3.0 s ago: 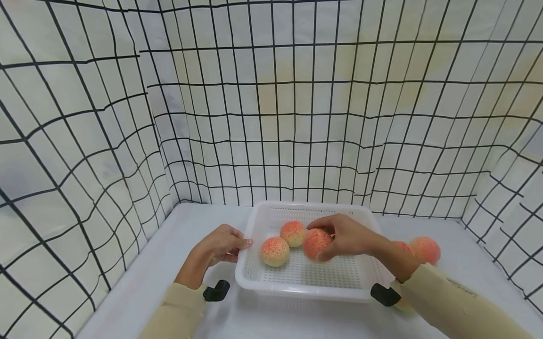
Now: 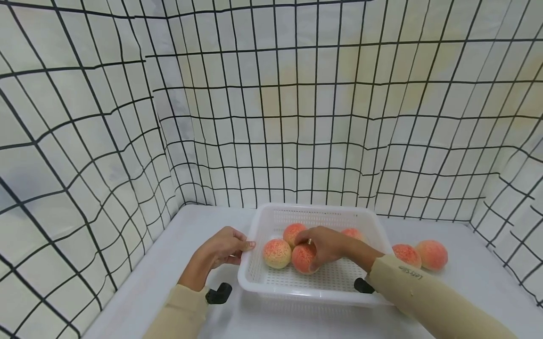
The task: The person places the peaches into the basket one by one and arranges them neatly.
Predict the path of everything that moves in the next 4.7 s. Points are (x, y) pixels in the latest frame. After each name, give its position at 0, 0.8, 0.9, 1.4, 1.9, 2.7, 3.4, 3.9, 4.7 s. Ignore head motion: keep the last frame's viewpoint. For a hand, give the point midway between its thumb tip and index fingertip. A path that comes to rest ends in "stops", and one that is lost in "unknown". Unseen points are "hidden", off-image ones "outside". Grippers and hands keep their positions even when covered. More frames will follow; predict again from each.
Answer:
red and yellow peach: (413, 306) (413, 306) (413, 306) (413, 306) (420, 295) (426, 293) (438, 287) (427, 273) (382, 261)
right hand: (291, 256) (328, 230) (337, 230) (387, 249) (399, 284) (402, 286) (417, 277) (408, 265) (371, 257)

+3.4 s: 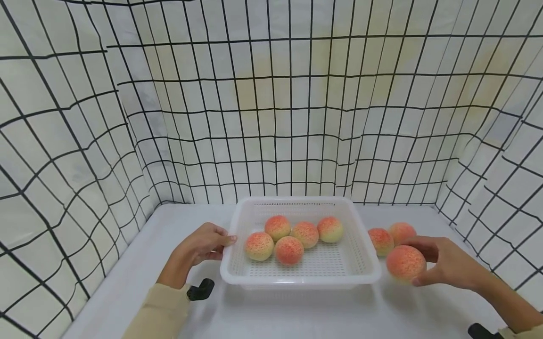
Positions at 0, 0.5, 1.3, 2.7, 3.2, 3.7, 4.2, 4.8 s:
red and yellow peach: (406, 265) (398, 251) (362, 244) (328, 245) (325, 249) stops
right hand: (390, 259) (381, 248) (348, 243) (314, 244) (310, 248) (307, 251) stops

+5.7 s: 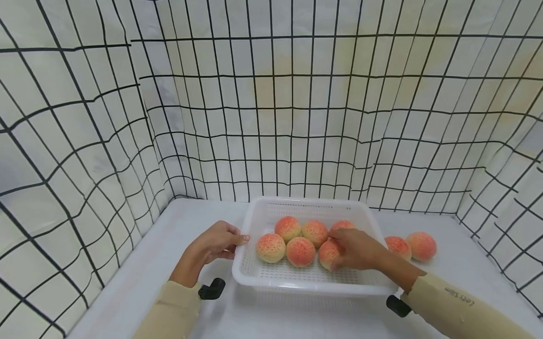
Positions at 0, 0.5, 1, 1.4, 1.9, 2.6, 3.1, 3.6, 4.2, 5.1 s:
pink and yellow peach: (421, 246) (421, 246) (421, 246) (421, 246) (424, 247) (424, 247) (428, 247) (432, 245) (434, 242) (428, 241)
right hand: (316, 253) (338, 234) (371, 226) (395, 229) (410, 240) (410, 241) (413, 241) (418, 240) (418, 236) (408, 233)

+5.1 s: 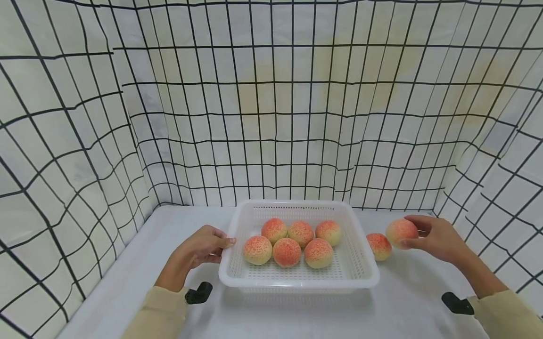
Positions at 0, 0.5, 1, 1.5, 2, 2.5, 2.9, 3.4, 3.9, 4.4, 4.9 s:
pink and yellow peach: (401, 234) (397, 236) (393, 236) (387, 236) (379, 237) (370, 239) (361, 241) (351, 243) (337, 246) (327, 249) (315, 252)
right hand: (387, 230) (384, 231) (380, 231) (373, 231) (365, 233) (356, 235) (348, 238) (338, 241) (324, 243) (313, 246) (300, 249)

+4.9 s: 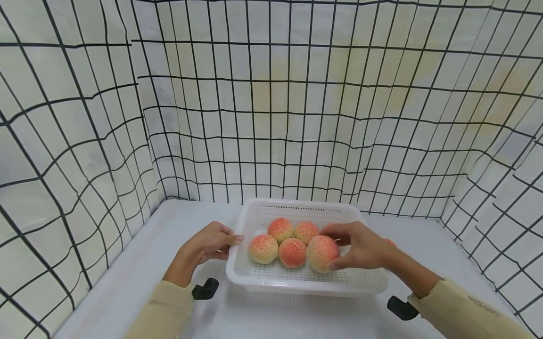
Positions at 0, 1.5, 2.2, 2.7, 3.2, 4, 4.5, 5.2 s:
pink and yellow peach: (323, 254) (284, 256) (273, 257) (272, 258) (271, 260) (271, 265) (274, 268) (279, 268)
right hand: (308, 250) (270, 253) (262, 254) (261, 253) (260, 256) (258, 266) (265, 266) (278, 245)

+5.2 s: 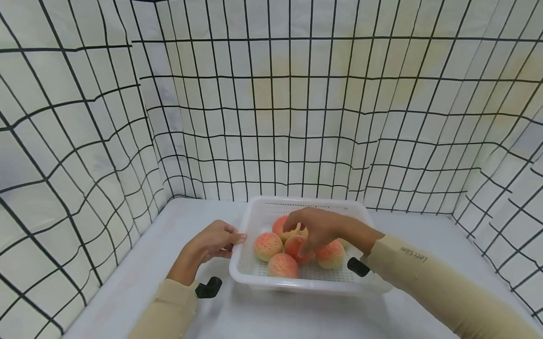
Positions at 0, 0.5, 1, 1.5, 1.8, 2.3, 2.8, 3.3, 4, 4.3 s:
red and yellow peach: (392, 247) (392, 247) (395, 249) (394, 250) (395, 250) (398, 246) (400, 242) (401, 240) (402, 236) (404, 234)
right hand: (281, 244) (342, 215) (378, 239) (375, 246) (377, 246) (381, 242) (382, 237) (384, 234) (386, 230) (386, 228)

